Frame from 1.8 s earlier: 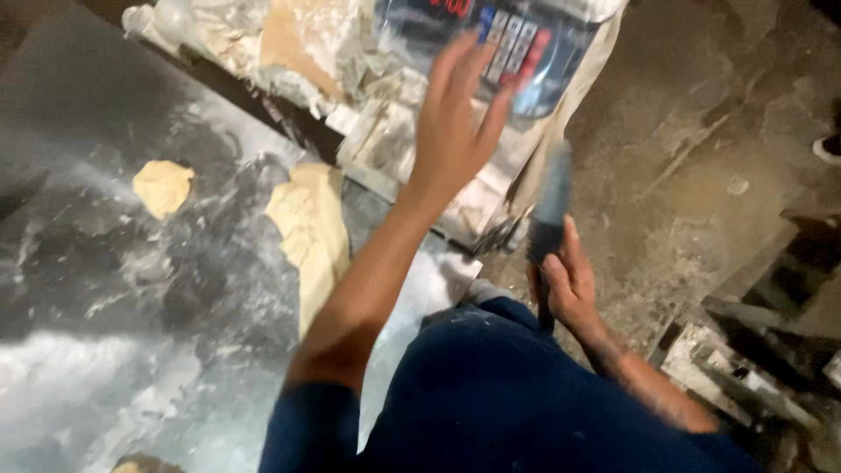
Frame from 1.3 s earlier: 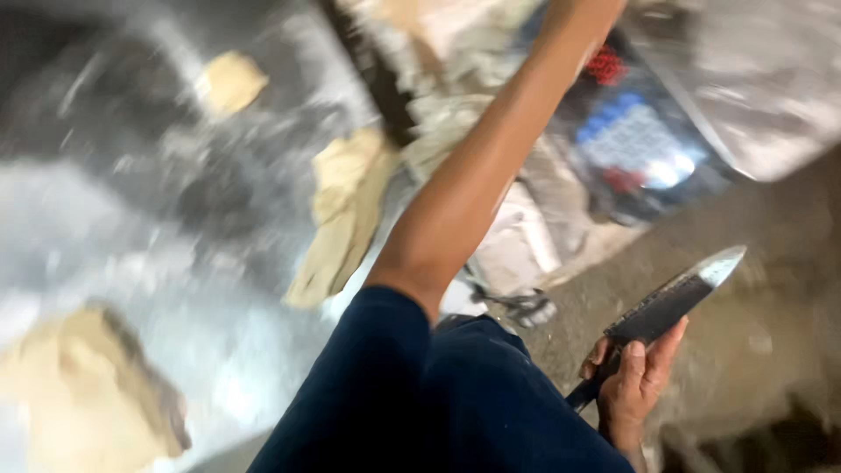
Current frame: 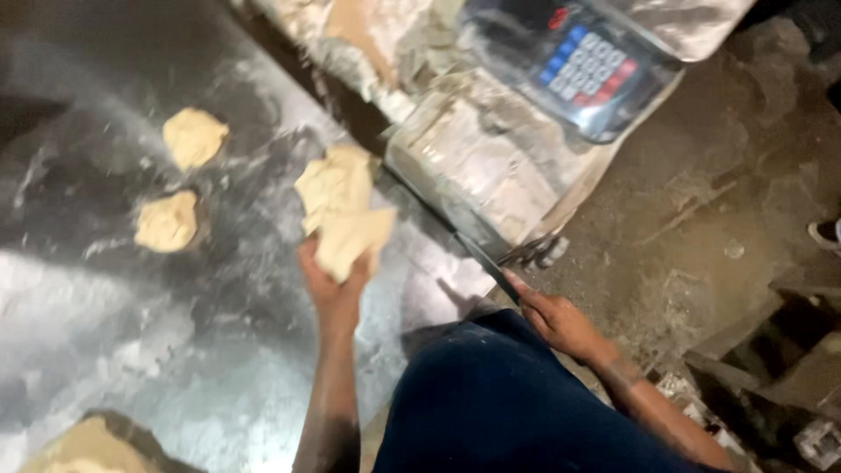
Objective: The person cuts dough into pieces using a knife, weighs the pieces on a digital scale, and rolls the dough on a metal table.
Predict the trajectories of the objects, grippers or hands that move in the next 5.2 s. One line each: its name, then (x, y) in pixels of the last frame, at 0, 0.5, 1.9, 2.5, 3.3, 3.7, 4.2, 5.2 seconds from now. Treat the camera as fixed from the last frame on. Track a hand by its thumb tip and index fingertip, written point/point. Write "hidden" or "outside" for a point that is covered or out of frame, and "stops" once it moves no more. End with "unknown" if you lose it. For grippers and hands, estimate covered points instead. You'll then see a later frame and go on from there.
kitchen knife: (484, 260) (604, 266) (519, 264) (584, 269) (338, 280) (552, 246) (642, 220) (329, 206)
dough portion: (350, 239) outside outside outside hidden hidden outside (170, 159)
left hand: (368, 255)/(325, 233) (670, 23)/outside (428, 190)/(422, 177) (427, 128)/(415, 102) (311, 254)/(309, 252) (502, 121)/(497, 99) outside (329, 242)/(308, 229)
right hand: (524, 312)/(509, 276) (607, 301)/(621, 265) (536, 302)/(530, 261) (594, 295)/(603, 261) (356, 283)/(327, 252) (553, 276)/(562, 236) (632, 254)/(654, 218) (380, 223)/(354, 206)

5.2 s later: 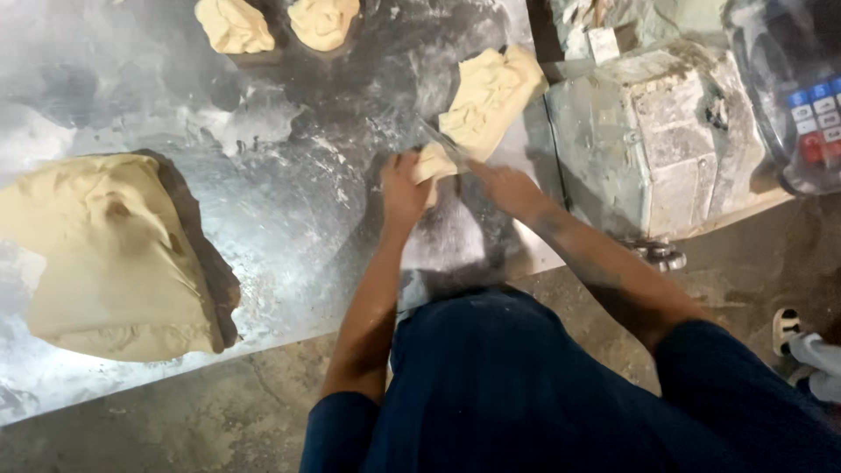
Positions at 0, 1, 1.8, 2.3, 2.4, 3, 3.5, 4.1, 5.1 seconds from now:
kitchen knife: (449, 147) (697, 342) (476, 148) (567, 261) (632, 262) (730, 339) (520, 195) (495, 212) (699, 299)
dough portion: (434, 164) outside stops
left hand: (428, 180)/(417, 158) (836, 65)/outside (451, 150)/(444, 143) (452, 131)/(451, 131) (571, 140)/(573, 135) (812, 108)/outside (440, 160)/(426, 153) (409, 166)/(405, 161) (481, 120)/(475, 104)
right hand: (487, 189)/(472, 159) (676, 381)/(709, 354) (487, 181)/(479, 147) (573, 292)/(575, 252) (635, 307)/(651, 266) (722, 361)/(748, 335) (543, 243)/(537, 198) (515, 255)/(506, 221) (688, 327)/(724, 298)

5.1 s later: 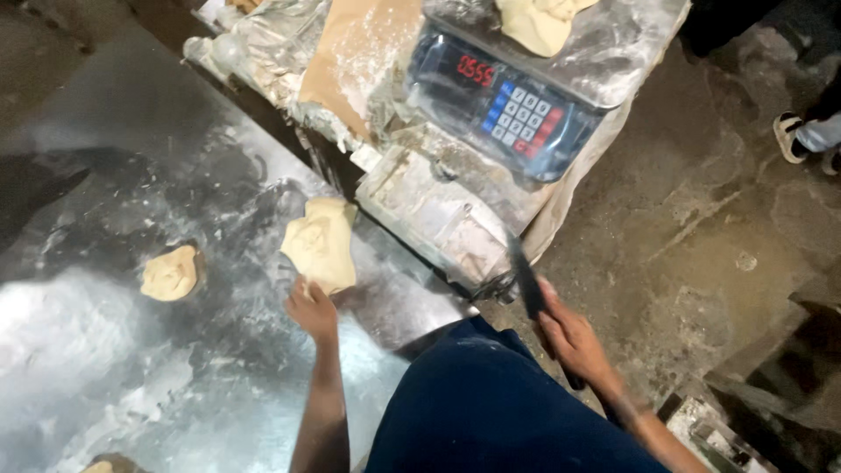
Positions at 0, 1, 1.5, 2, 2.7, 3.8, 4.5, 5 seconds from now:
kitchen knife: (528, 289) (404, 331) (555, 294) (503, 282) (509, 296) (448, 266) (287, 259) (438, 324)
dough portion: (539, 21) (555, 14) (563, 10) (574, 18) (574, 18) (77, 304) (11, 391) (11, 391)
dough portion: hidden hidden hidden hidden hidden hidden (302, 282) (327, 342)
left hand: (311, 274)/(297, 268) (300, 313)/(300, 311) outside (358, 280)/(339, 267) (410, 231)/(403, 216) (0, 336)/outside (323, 284)/(297, 275) (337, 356)/(307, 343)
right hand: (541, 315)/(541, 276) (440, 353)/(418, 324) (566, 316)/(566, 278) (534, 320)/(522, 288) (527, 337)/(524, 294) (477, 292)/(459, 262) (330, 272)/(304, 258) (474, 345)/(447, 319)

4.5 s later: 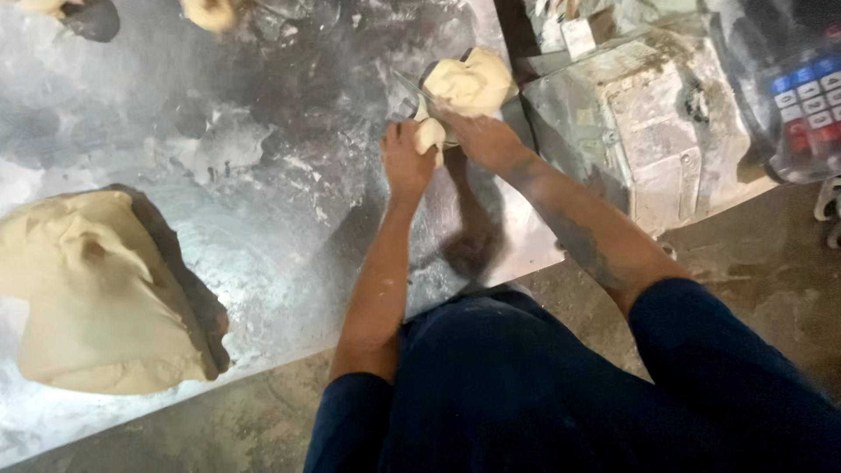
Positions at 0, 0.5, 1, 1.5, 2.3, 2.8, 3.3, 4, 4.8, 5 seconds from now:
kitchen knife: (427, 100) (550, 272) (666, 287) (544, 248) (709, 205) outside outside (817, 337) (793, 317) (744, 295)
long strip of dough: (469, 84) (469, 84) (469, 84) (469, 84) (469, 84) (469, 84) (469, 84) (470, 162) (475, 152) (475, 152)
dough portion: (428, 135) (472, 224) outside hidden hidden outside hidden hidden outside outside
left hand: (434, 151)/(417, 123) (460, 242)/(431, 207) outside (416, 194)/(404, 181) (574, 164)/(573, 154) outside outside (506, 161)/(502, 146) outside (765, 5)/outside
right hand: (459, 146)/(445, 112) (567, 311)/(564, 274) (653, 336)/(680, 307) (562, 298)/(560, 261) (688, 253)/(718, 202) outside outside (808, 359)/outside (779, 345)/(809, 309) (740, 322)/(762, 283)

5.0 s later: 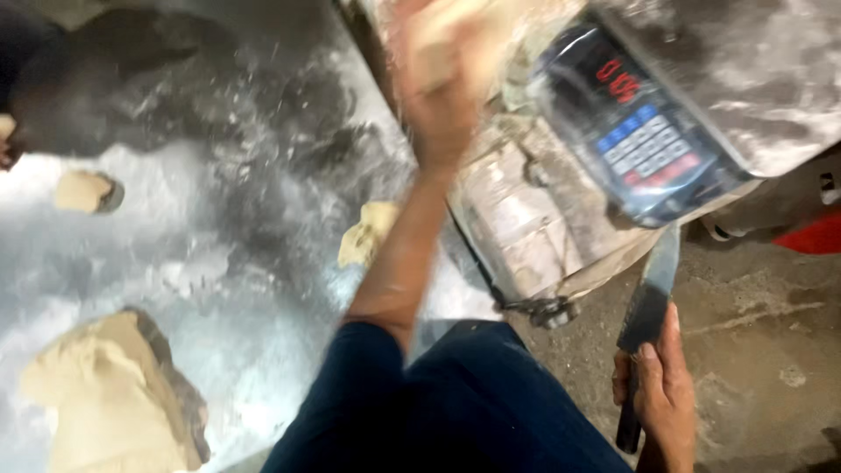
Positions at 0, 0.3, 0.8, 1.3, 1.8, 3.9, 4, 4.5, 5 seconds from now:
kitchen knife: (647, 315) (450, 253) (389, 213) (526, 290) (634, 325) (650, 314) (658, 334) (454, 220) (431, 243)
dough portion: (453, 39) (305, 90) stops
dough portion: hidden hidden (383, 222) (396, 196) outside outside (832, 29) hidden hidden
left hand: (493, 74)/(472, 40) (381, 201)/(355, 176) (389, 230)/(372, 214) (390, 204)/(369, 179) (824, 52)/outside outside/(836, 2) (600, 77)/(605, 25) (409, 215)/(406, 213) (411, 233)/(405, 225)
right hand: (643, 345)/(666, 300) (471, 273)/(455, 239) (414, 234)/(400, 211) (536, 342)/(542, 303) (630, 372)/(654, 335) (642, 342)/(665, 309) (652, 356)/(676, 325) (475, 268)/(472, 224) (445, 278)/(439, 247)

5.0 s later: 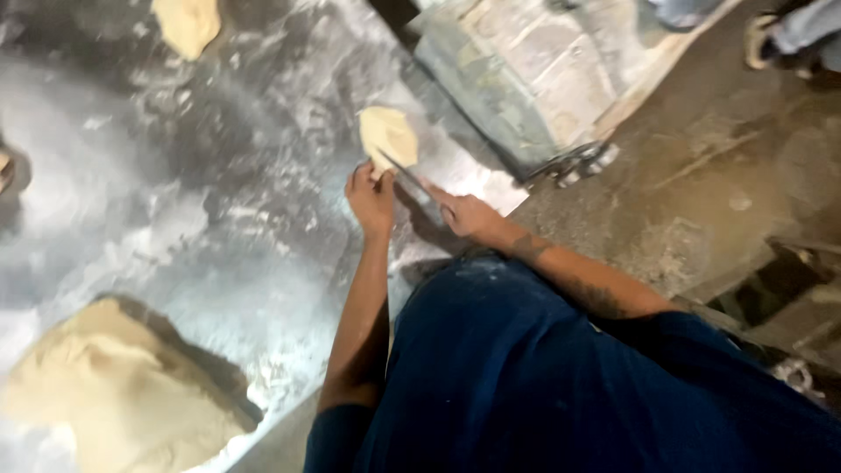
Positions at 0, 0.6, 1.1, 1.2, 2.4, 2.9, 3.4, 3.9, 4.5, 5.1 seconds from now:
kitchen knife: (411, 179) (512, 227) (676, 188) (678, 183) (437, 229) (630, 176) (643, 200) (430, 158) (377, 186) (550, 172)
left hand: (383, 175)/(373, 168) (354, 159)/(338, 158) outside outside (343, 183)/(338, 189) outside (446, 12)/outside (385, 172)/(377, 167) (388, 206)/(384, 203) (430, 130)/(416, 123)
right hand: (439, 212)/(422, 180) (544, 249)/(520, 219) (680, 211)/(689, 173) (681, 214)/(691, 177) (461, 239)/(439, 209) (641, 212)/(643, 174) (647, 227)/(657, 189) (444, 194)/(424, 155) (414, 205)/(393, 181) (572, 208)/(565, 169)

